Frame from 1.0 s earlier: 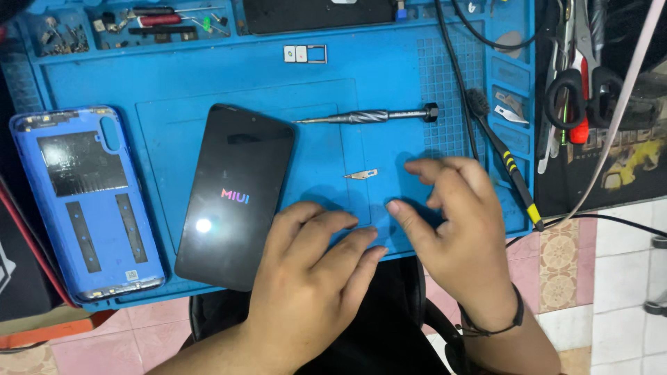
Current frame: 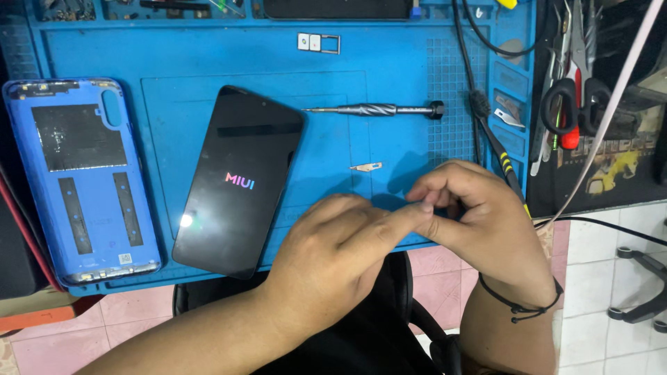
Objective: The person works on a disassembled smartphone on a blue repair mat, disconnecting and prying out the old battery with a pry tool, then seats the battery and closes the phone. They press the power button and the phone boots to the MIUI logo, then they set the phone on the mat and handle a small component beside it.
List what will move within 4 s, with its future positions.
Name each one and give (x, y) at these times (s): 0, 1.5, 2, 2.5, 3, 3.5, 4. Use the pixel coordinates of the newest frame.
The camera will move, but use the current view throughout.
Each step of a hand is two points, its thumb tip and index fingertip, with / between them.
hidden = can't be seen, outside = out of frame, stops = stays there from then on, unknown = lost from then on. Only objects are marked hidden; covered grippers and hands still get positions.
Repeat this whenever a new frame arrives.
black and yellow cleaning brush: (503, 160) (503, 160) (503, 160) (503, 160) (509, 160) (483, 221) (454, 244)
left hand: (389, 234)/(420, 202) (390, 241)/(405, 193) (374, 268)/(369, 231) (363, 268)/(379, 225) (354, 258)/(378, 224) (357, 256)/(379, 229) (364, 249)/(380, 231)
right hand: (409, 219)/(417, 199) (399, 232)/(402, 190) (390, 229)/(386, 192) (413, 217)/(422, 169) (491, 148)/(500, 123) (465, 213)/(467, 198) (431, 250)/(413, 225)

